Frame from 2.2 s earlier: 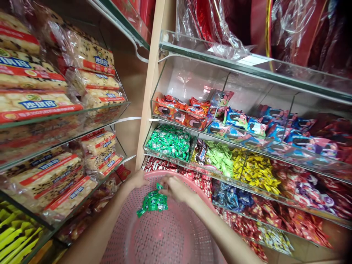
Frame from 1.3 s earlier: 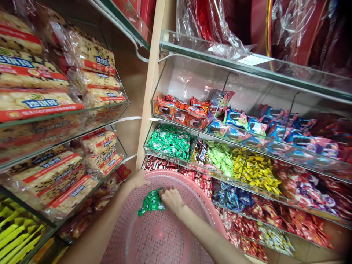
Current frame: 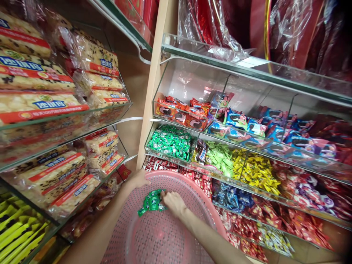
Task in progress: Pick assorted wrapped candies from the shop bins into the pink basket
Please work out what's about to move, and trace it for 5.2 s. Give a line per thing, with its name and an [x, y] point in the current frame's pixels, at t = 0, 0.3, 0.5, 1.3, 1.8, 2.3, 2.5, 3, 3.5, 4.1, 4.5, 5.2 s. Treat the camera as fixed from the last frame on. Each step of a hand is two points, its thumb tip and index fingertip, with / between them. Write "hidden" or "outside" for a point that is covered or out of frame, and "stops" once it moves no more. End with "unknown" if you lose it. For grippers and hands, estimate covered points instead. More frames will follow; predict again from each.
green wrapped candy: hidden hidden hidden hidden [171, 142] [169, 144] [171, 141] [160, 186] [160, 188] [161, 190] hidden hidden
green wrapped candy: hidden hidden hidden hidden hidden hidden hidden hidden hidden hidden [168, 145] [164, 158]
right hand: [164, 197]/[163, 196] [161, 204]/[163, 195] [161, 204]/[163, 196] [157, 187]/[161, 183] [174, 146]/[171, 146] [171, 146]/[171, 148] [172, 145]/[172, 147] [165, 185]/[164, 188] unknown

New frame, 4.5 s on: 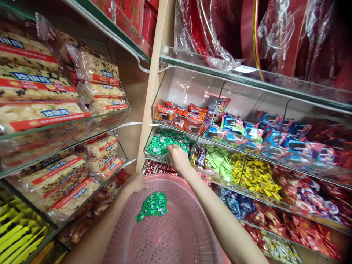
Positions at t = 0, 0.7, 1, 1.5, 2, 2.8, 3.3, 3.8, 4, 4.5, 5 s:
green wrapped candy: [167, 149] [163, 162] [159, 192] [162, 200] [160, 200] hidden hidden hidden hidden hidden hidden
green wrapped candy: hidden hidden hidden hidden hidden [178, 148] [160, 160] [150, 194] [150, 194] [151, 198] hidden
right hand: [168, 153]/[167, 152] [167, 167]/[166, 169] [163, 191]/[164, 191] [165, 201]/[168, 196] [164, 196]/[168, 195] [179, 150]/[180, 149] [162, 165]/[164, 163] [152, 199]/[151, 194] [154, 197]/[152, 193] [153, 213]/[154, 198] [156, 182]/[159, 178]

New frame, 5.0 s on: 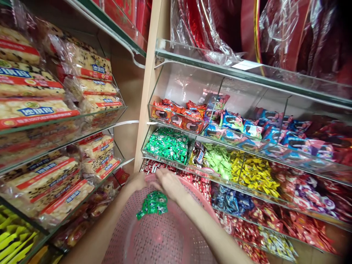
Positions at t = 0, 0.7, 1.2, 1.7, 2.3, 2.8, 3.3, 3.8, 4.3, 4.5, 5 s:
pink plastic basket: [162, 227] [159, 224] [159, 226] [171, 240] [183, 251] [199, 251] outside outside [279, 263] outside outside
green wrapped candy: hidden [166, 142] [160, 165] [166, 210] [175, 221] [187, 227] [243, 252] [296, 248] hidden hidden hidden
red and white wrapped candy: hidden hidden hidden hidden hidden hidden hidden hidden [309, 197] [305, 196] [298, 235]
left hand: [150, 186]/[146, 182] [145, 184]/[143, 181] [148, 185]/[145, 181] [158, 192]/[153, 187] [175, 201]/[172, 195] [187, 201]/[182, 197] [233, 215]/[227, 210] [257, 222]/[248, 216] [252, 213]/[242, 207] [249, 211]/[240, 205] [249, 211]/[241, 206]
right hand: [154, 182]/[157, 178] [167, 142]/[167, 144] [164, 166]/[160, 168] [169, 208]/[168, 211] [172, 218]/[175, 230] [183, 224]/[186, 238] [243, 253]/outside [303, 247]/[299, 257] [313, 199]/[308, 192] [307, 197]/[304, 191] [305, 237]/[300, 229]

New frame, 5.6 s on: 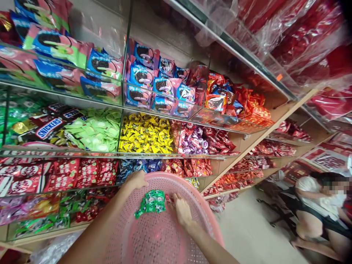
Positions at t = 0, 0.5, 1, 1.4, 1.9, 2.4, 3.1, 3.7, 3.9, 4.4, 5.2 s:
pink plastic basket: [162, 225] [163, 215] [163, 211] [163, 218] [161, 224] [160, 218] [163, 215] [163, 215] [164, 214] [161, 226] [161, 219]
red and white wrapped candy: hidden hidden hidden [182, 132] [183, 175] [179, 192] [173, 213] stops
red and white wrapped candy: hidden hidden hidden hidden hidden hidden hidden [189, 133] [190, 131] [189, 173] [170, 197]
right hand: [172, 203]/[171, 199] [195, 144]/[193, 140] [186, 135]/[185, 126] [184, 135]/[180, 129] [182, 179]/[182, 174] unknown

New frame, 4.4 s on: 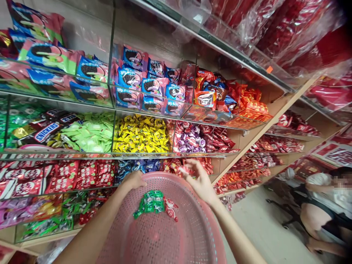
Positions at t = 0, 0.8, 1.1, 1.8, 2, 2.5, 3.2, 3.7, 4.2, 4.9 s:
pink plastic basket: [159, 225] [160, 219] [160, 217] [161, 218] [160, 221] [160, 225] [161, 218] [161, 218] [159, 224] [160, 218]
red and white wrapped candy: [183, 171] [168, 196] [169, 197] [169, 197] [169, 196] [169, 197] hidden hidden hidden hidden
red and white wrapped candy: hidden hidden hidden [177, 136] [189, 137] [178, 199] [177, 209] [177, 210] [177, 211] hidden
red and white wrapped candy: hidden hidden hidden hidden hidden hidden [181, 149] [176, 147] [179, 188] [179, 197]
right hand: [186, 173]/[187, 161] [171, 190]/[172, 188] [184, 147]/[184, 144] [177, 136]/[178, 135] [191, 138]/[190, 137] [181, 199]/[180, 199] [181, 150]/[185, 151] [173, 150]/[176, 149] [185, 191]/[182, 188] [181, 197]/[180, 193]

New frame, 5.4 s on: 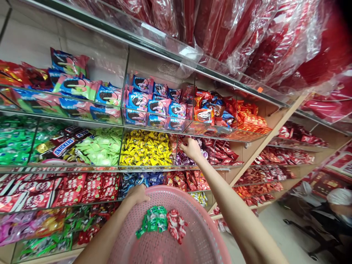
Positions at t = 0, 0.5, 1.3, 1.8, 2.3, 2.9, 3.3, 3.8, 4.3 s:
pink plastic basket: [165, 232] [165, 233] [162, 248] [162, 244] [165, 234] [165, 233] [164, 241] [164, 244] [164, 235]
red and white wrapped candy: [181, 143] [184, 140] [173, 221] [174, 218] hidden hidden hidden hidden hidden
red and white wrapped candy: hidden hidden hidden hidden hidden [184, 146] [193, 173] [182, 210] [182, 215]
right hand: [181, 144]/[183, 142] [184, 141]/[185, 140] [175, 224]/[172, 219] [175, 227]/[174, 218] [185, 152]/[186, 149] [183, 146]/[184, 144] [195, 174]/[194, 169] [186, 212]/[185, 211] [188, 188]/[188, 189]

